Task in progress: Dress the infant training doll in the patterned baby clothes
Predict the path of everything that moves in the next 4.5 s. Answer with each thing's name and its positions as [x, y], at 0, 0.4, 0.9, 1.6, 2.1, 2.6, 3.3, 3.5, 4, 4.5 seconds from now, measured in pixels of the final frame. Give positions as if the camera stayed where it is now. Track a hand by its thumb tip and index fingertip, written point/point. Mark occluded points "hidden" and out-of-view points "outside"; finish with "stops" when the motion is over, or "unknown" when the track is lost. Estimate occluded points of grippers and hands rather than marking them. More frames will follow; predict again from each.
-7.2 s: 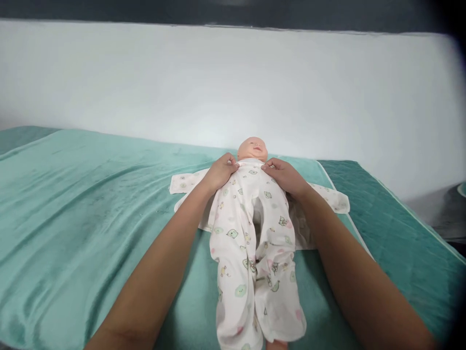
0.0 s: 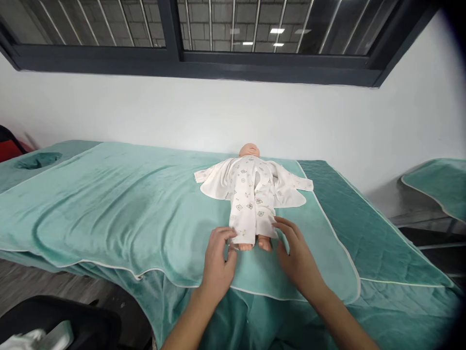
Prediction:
left hand: [232, 246]/[239, 237] [274, 237]/[275, 231] [265, 234]/[270, 235] [233, 171]/[236, 170] [238, 161]/[236, 164] [234, 160]/[234, 162] [230, 204]/[233, 197] [234, 210]/[239, 202] [242, 201]/[245, 192] unknown
right hand: [278, 242]/[269, 228] [277, 231]/[272, 228] [286, 239]/[283, 239] [275, 183]/[273, 183] [257, 157]/[258, 160] [259, 158]/[259, 163] [270, 204]/[267, 192] [270, 210]/[265, 198] [258, 206]/[253, 198] [259, 205]/[254, 199]

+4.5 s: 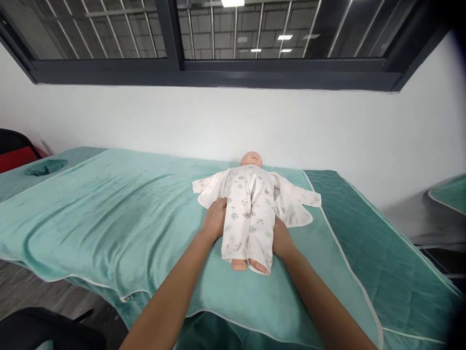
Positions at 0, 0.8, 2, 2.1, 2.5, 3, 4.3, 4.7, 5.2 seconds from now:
white patterned baby pants: [250, 213] [247, 249] stops
white patterned baby shirt: [284, 194] [276, 194] [247, 190] [247, 190] [250, 198] stops
right hand: [258, 225]/[254, 217] [305, 215]/[312, 220] [250, 167]/[257, 172] [251, 168]/[258, 173] [256, 168]/[257, 173] [254, 161]/[253, 165] [249, 167]/[251, 167] stops

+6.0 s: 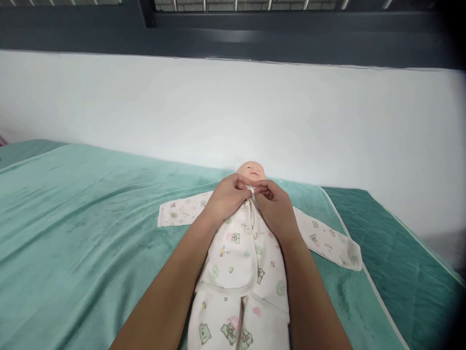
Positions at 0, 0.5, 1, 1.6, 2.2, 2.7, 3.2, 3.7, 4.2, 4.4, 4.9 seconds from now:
left hand: [251, 193]/[251, 186] [250, 198]/[248, 186] [251, 195]/[249, 188] [252, 187]/[252, 188] [247, 190]/[258, 190] [243, 194]/[249, 193] [244, 211]/[246, 211] [247, 206]/[245, 213] [248, 206]/[248, 212] [247, 207]/[249, 214] [249, 209]/[251, 206]
right hand: [258, 194]/[253, 187] [261, 192]/[256, 189] [263, 191]/[257, 188] [266, 189]/[258, 186] [266, 189]/[258, 186] [262, 201]/[253, 194] [249, 212]/[255, 216] [262, 208]/[260, 210] [253, 214]/[253, 211] [250, 215]/[253, 211] [248, 217]/[251, 212]

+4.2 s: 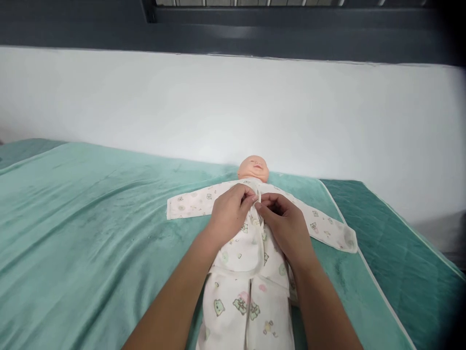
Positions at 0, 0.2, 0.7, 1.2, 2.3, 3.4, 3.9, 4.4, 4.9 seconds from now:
left hand: [253, 196]/[254, 202] [252, 197]/[255, 203] [255, 199]/[256, 196] [249, 195]/[251, 197] [253, 222]/[254, 227] [260, 222]/[254, 224] [256, 223]/[253, 224] [260, 226]/[254, 226] [252, 228]/[256, 220]
right hand: [258, 203]/[258, 201] [256, 204]/[258, 200] [254, 206]/[256, 202] [270, 203]/[264, 200] [261, 227]/[270, 238] [264, 218]/[267, 228] [263, 213]/[263, 228] [264, 209]/[265, 224] [263, 210]/[263, 224]

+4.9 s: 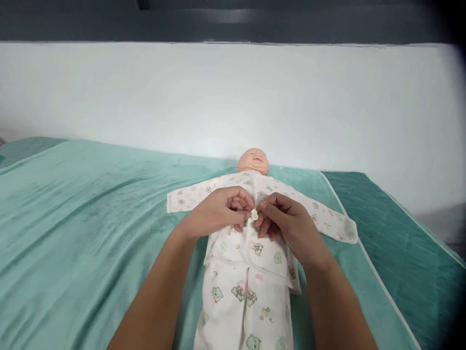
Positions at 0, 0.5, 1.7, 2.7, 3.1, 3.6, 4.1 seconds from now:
white patterned baby pants: [245, 306] [245, 306] [245, 306] [245, 306] [245, 306] [246, 305] [243, 320]
white patterned baby shirt: [252, 220] [252, 220] [252, 222] [252, 219] [254, 232] stops
left hand: [249, 219]/[254, 211] [251, 219]/[253, 219] [183, 235]/[181, 220] [164, 217]/[167, 200] outside/[200, 330] outside outside
right hand: [260, 201]/[261, 215] [260, 201]/[264, 219] [333, 291]/[326, 283] [338, 240]/[343, 225] [317, 348]/[319, 304] outside outside

